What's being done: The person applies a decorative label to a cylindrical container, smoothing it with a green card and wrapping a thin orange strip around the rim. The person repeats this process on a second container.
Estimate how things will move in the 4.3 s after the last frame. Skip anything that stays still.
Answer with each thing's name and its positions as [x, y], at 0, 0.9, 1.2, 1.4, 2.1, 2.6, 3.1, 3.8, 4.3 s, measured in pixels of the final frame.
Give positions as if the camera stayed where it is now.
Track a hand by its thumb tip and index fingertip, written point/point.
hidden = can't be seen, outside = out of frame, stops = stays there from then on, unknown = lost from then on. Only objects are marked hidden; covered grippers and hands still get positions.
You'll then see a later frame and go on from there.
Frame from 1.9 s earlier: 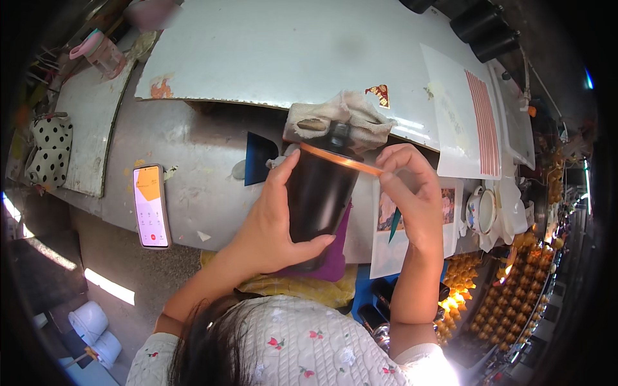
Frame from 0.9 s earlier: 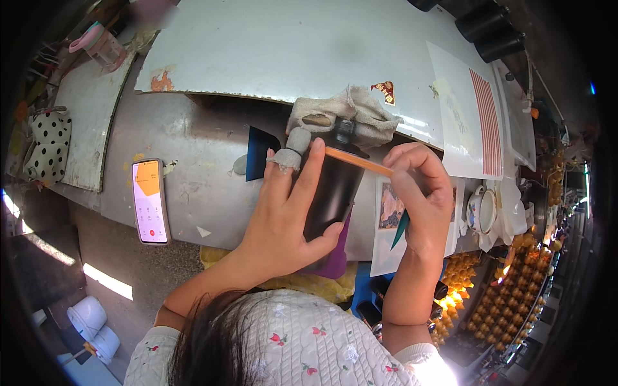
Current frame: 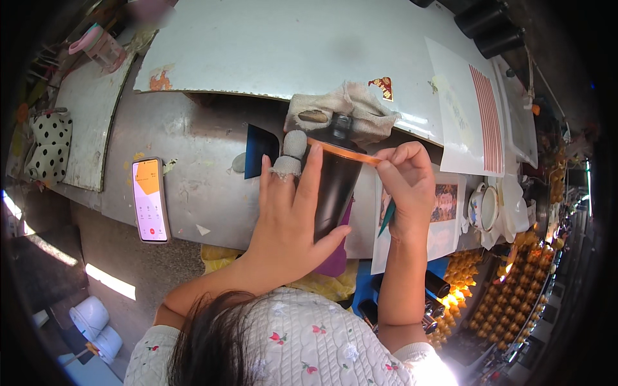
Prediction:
black cylindrical bottle: [330, 191] [334, 193] [329, 192] [328, 192] [323, 191] [319, 190] [317, 190] [319, 190] [323, 191]
green smoothing card: [387, 217] [375, 216] [375, 216] [374, 215] [368, 210] hidden hidden hidden [361, 217]
thin orange strip: [341, 152] [348, 154] [343, 153] [339, 151] [334, 149] [326, 149] [327, 149] [331, 150] [341, 153]
left hand: [340, 229]/[320, 150] [326, 223]/[335, 146] [331, 223]/[324, 144] [334, 223]/[319, 142] [333, 220]/[301, 136] [325, 212]/[299, 135] [329, 214]/[307, 137] [328, 214]/[307, 136] [323, 215]/[326, 144]
right hand: [380, 163]/[396, 161] [371, 162]/[392, 161] [372, 162]/[392, 161] [371, 161]/[390, 159] [370, 158]/[387, 157] [321, 198]/[335, 147] [323, 199]/[337, 152] [330, 196]/[346, 153] [338, 198]/[364, 152]

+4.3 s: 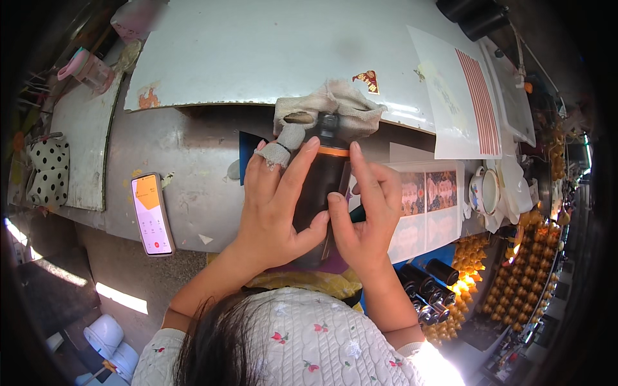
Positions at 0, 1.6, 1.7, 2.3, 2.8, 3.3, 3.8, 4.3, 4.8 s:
green smoothing card: [357, 213] [364, 167] stops
thin orange strip: [331, 152] [319, 150] [319, 152] [329, 151] [324, 150] [318, 150] [316, 149] [322, 148] [322, 147]
left hand: [320, 214]/[315, 145] [335, 269]/[327, 203] [338, 272]/[323, 195] [343, 217]/[321, 142] [337, 226]/[317, 153] [340, 231]/[311, 154] [341, 277]/[339, 211] [314, 266]/[301, 198] [308, 255]/[297, 199]
right hand: [334, 196]/[353, 148] [369, 161]/[387, 144] stops

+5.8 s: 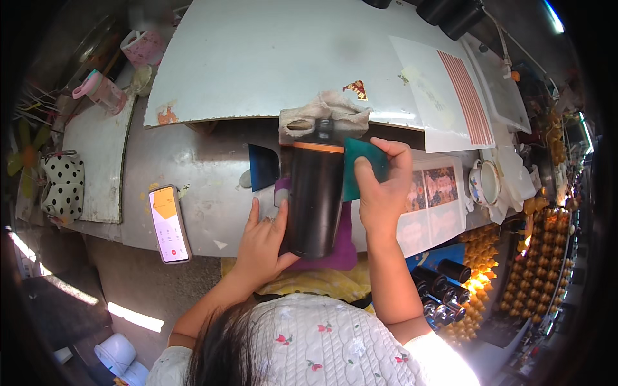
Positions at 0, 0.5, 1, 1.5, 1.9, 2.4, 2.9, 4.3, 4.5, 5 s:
green smoothing card: [362, 165] [368, 201] [414, 176] [443, 160] [451, 167] [474, 249] [398, 322] [405, 265] stops
thin orange strip: hidden hidden hidden [450, 96] [461, 112] [465, 185] [370, 281] [352, 245] [360, 240] [358, 243]
left hand: [304, 255]/[288, 203] [315, 253]/[290, 195] [315, 245]/[282, 187] [310, 245]/[278, 186] [312, 246]/[278, 188] [313, 242]/[291, 184] [350, 302]/[349, 238] [293, 242]/[287, 242] [281, 240]/[279, 235] [332, 291]/[309, 245]
right hand: [361, 160]/[374, 144] [372, 177]/[362, 163] [457, 164]/[471, 138] [460, 135]/[455, 138] [474, 150]/[469, 152] [509, 214]/[499, 212] [403, 290]/[429, 288] [419, 238]/[436, 221] stops

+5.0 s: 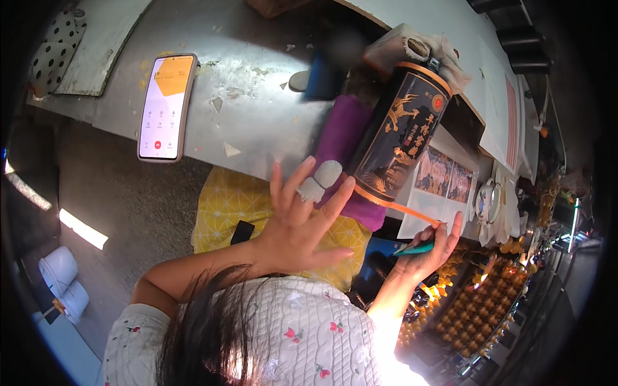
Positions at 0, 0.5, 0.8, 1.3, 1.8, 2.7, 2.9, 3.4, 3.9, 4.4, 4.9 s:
green smoothing card: [415, 249] [416, 249] [367, 247] [392, 253] [391, 247] [388, 243] [388, 244] [386, 243] [392, 253] [383, 241] [383, 243]
thin orange strip: [389, 205] [383, 205] [373, 202] [375, 204] [373, 202] [369, 196] [354, 190] [368, 196] [374, 202] [364, 196] [360, 194]
left hand: [350, 251]/[350, 186] [343, 242]/[332, 172] [348, 265]/[365, 218] [350, 249]/[361, 201] [355, 255]/[370, 211] [345, 252]/[340, 183] [356, 264]/[379, 221] [373, 203]/[404, 147] [352, 184]/[383, 139] [365, 197]/[386, 131] [350, 197]/[356, 123]
right hand: [444, 223]/[459, 213] [441, 222]/[451, 213] [383, 220]/[411, 194] [395, 212]/[399, 215] [394, 207]/[400, 210] [392, 201]/[397, 196] [397, 199]/[394, 190] [382, 202]/[390, 201] [393, 212]/[399, 211] [383, 201]/[387, 201] [388, 202]/[393, 205]

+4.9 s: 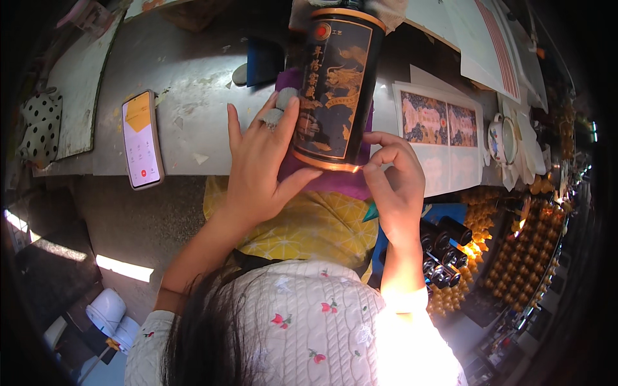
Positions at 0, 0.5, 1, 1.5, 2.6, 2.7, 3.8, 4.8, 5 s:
green smoothing card: [372, 211] [378, 218] [379, 222] [375, 213] hidden hidden [380, 215] [379, 209] [377, 207]
thin orange strip: [328, 165] [331, 166] [309, 160] [329, 165] [333, 166] [337, 166] [331, 166] [327, 166] [325, 165]
left hand: [321, 170]/[293, 95] [319, 218]/[297, 155] [350, 231]/[358, 185] [336, 168]/[314, 88] [321, 216]/[303, 159] [325, 214]/[311, 161] [334, 168]/[330, 103] [334, 168]/[316, 95] [330, 167]/[304, 90]

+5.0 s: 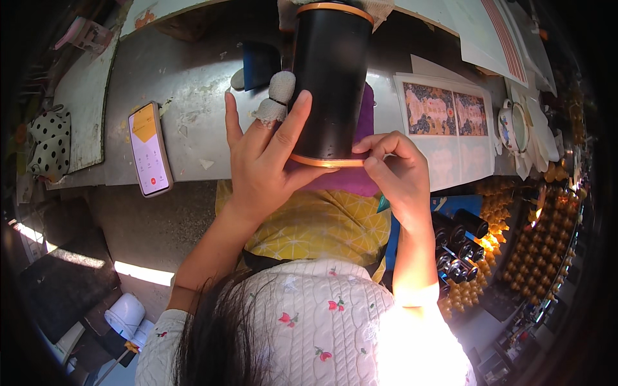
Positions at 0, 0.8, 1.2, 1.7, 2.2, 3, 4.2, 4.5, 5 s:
green smoothing card: [383, 204] [389, 205] [375, 204] [371, 206] [379, 208] hidden [362, 210] [362, 210] [414, 198]
thin orange strip: [327, 163] [306, 161] [331, 162] [320, 162] [328, 164] [316, 165] stops
left hand: [333, 165]/[298, 90] [346, 210]/[363, 187] [334, 156]/[326, 102] [323, 167]/[288, 96] [323, 202]/[313, 168] [326, 158]/[303, 94] [324, 202]/[280, 141] [326, 207]/[289, 149] [336, 213]/[343, 186]
right hand: [364, 162]/[377, 164] [370, 157]/[370, 159] [357, 162]/[363, 158] [355, 160]/[363, 161] [364, 159]/[363, 158] [328, 200]/[325, 165] [343, 194]/[358, 145] [343, 194]/[357, 146] [442, 168]/[431, 145]

